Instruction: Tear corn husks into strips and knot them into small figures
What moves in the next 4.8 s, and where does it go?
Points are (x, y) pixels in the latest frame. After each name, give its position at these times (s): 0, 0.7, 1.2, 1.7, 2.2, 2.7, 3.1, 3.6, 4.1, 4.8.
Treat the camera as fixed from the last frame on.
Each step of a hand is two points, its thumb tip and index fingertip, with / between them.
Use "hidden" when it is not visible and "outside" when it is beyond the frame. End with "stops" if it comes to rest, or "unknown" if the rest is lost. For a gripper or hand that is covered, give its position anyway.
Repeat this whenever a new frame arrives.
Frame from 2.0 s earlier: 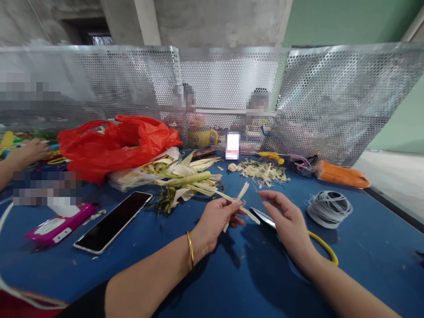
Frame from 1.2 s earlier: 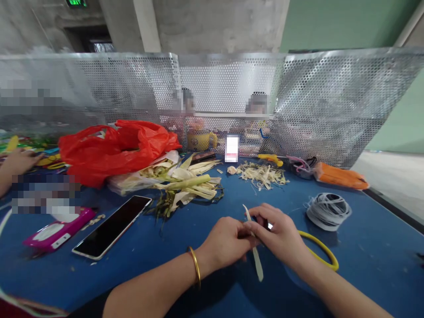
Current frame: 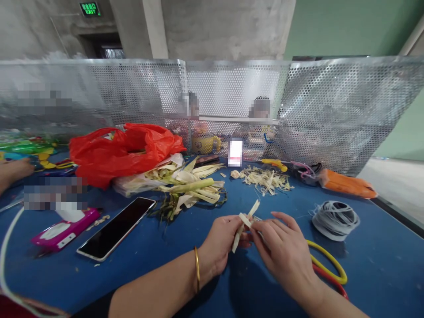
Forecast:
left hand: (251, 216)/(256, 221) (253, 216)/(259, 220) (258, 217)/(258, 225) (258, 224)/(259, 222) (258, 224)/(259, 224) (259, 223)/(259, 223) (249, 215)/(247, 213) (257, 227)/(259, 229) (262, 232)/(263, 234) (257, 227)/(247, 220)
right hand: (256, 229)/(251, 231) (257, 225)/(254, 231) (255, 226)/(253, 229) (243, 247)/(237, 245) (257, 221)/(259, 231) (256, 220)/(261, 228) (259, 222)/(255, 216) (259, 224)/(251, 226) (257, 221)/(260, 232) (257, 221)/(254, 229)

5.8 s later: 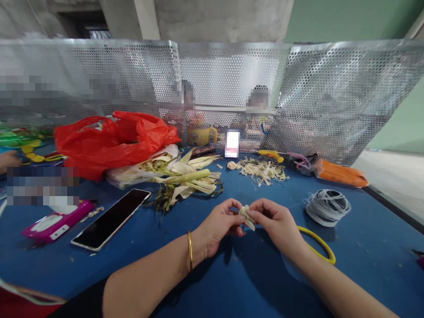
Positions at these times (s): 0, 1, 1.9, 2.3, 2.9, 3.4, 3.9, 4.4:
knotted corn husk strips: (245, 215) (247, 219) (248, 220) (253, 234) (252, 245) (246, 219) (245, 216) (241, 208)
left hand: (249, 218)/(242, 211) (250, 220)/(245, 215) (252, 226)/(255, 229) (255, 237)/(250, 245) (264, 237)/(253, 247) (255, 221)/(253, 229) (253, 218)/(250, 223) (254, 219)/(251, 217)
right hand: (248, 210)/(250, 215) (252, 219)/(252, 223) (249, 212)/(248, 211) (248, 219)/(252, 223) (247, 216)/(251, 222) (250, 207)/(254, 216) (255, 206)/(253, 208) (245, 224)/(243, 231)

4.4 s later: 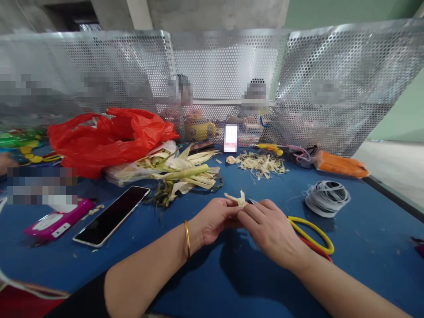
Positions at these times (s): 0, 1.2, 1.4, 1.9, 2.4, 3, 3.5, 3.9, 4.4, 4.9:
knotted corn husk strips: (239, 201) (243, 206) (244, 205) (245, 213) (249, 226) (246, 212) (249, 218) (242, 198) (241, 199) (239, 198)
left hand: (252, 212)/(250, 210) (252, 205)/(243, 209) (251, 205)/(241, 211) (255, 207)/(250, 214) (261, 222)/(256, 229) (251, 201)/(252, 218) (260, 215)/(255, 224) (251, 203)/(251, 201) (251, 204)/(247, 199) (243, 190)/(246, 196)
right hand: (243, 217)/(242, 224) (251, 205)/(253, 215) (254, 203)/(256, 213) (248, 200)/(250, 210) (245, 207)/(244, 211) (256, 189)/(252, 198) (248, 200)/(256, 212) (259, 196)/(259, 201) (242, 212)/(249, 228) (258, 196)/(263, 208)

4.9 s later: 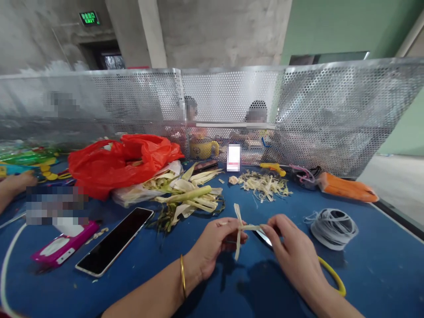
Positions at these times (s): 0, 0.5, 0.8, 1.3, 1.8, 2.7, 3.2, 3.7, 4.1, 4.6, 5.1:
knotted corn husk strips: (240, 228) (244, 243) (245, 245) (252, 269) (245, 247) (241, 239) stops
long green corn husk: (188, 195) (188, 195) (188, 195) (188, 195) (188, 195) (188, 195) (200, 194) (195, 179) (194, 184) (197, 183) (200, 185)
left hand: (243, 222)/(247, 226) (253, 237)/(250, 244) (250, 239)/(249, 246) (260, 262)/(244, 277) (247, 243)/(249, 255) (207, 197)/(211, 194) (192, 201)/(193, 199) (187, 183)/(194, 176) (192, 208)/(202, 200) (195, 181)/(196, 181) (197, 203)/(204, 198)
right hand: (260, 228)/(265, 240) (250, 247)/(257, 260) (249, 250)/(257, 264) (250, 247)/(254, 252) (261, 229)/(255, 225) (259, 233)/(255, 221) (255, 236)/(251, 229) (253, 240)/(247, 236) (251, 242)/(246, 238) stops

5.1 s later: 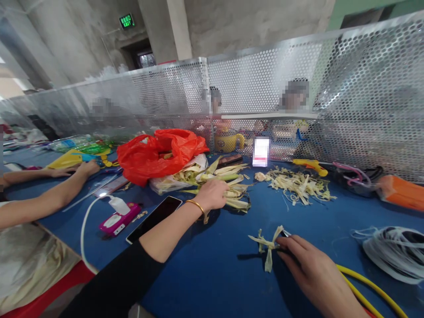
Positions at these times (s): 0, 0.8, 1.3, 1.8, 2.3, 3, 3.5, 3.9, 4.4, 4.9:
long green corn husk: (225, 180) (223, 179) (224, 173) (211, 175) (209, 180) (216, 180) (224, 180) (226, 188) (227, 192) (230, 193)
pale corn husk leaf: hidden (234, 188) (234, 188) (227, 189) (222, 187) (242, 198) (246, 204) stops
left hand: (222, 198)/(229, 194) (227, 180)/(227, 179) (223, 177)/(224, 168) (216, 176)/(216, 168) (215, 169)/(216, 174) (223, 179)/(221, 175) (229, 186)/(228, 174) (230, 183)/(233, 188) (231, 181)/(233, 187) (233, 187)/(232, 193)
right hand: (282, 250)/(274, 246) (282, 251)/(274, 247) (286, 237)/(279, 232) (235, 194)/(232, 191) (227, 192)/(231, 200) (244, 187)/(246, 185) (229, 174)/(234, 178) (235, 171)/(240, 177) (232, 183)/(237, 183) (239, 186)/(248, 173)

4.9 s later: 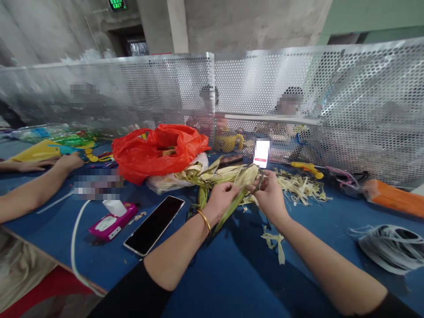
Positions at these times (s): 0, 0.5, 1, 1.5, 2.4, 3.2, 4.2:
long green corn husk: (238, 193) (238, 187) (237, 185) (239, 189) (237, 196) (243, 192) (246, 192)
left hand: (243, 188)/(241, 194) (237, 189)/(235, 194) (236, 188)/(235, 192) (239, 188)/(237, 186) (241, 187)/(238, 192) (236, 195)/(236, 196) (236, 184)/(236, 181)
right hand: (248, 187)/(256, 174) (262, 180)/(262, 185) (267, 182)/(268, 186) (242, 181)/(244, 184) (251, 188)/(261, 175) (266, 182)/(266, 173) (262, 191)/(261, 195)

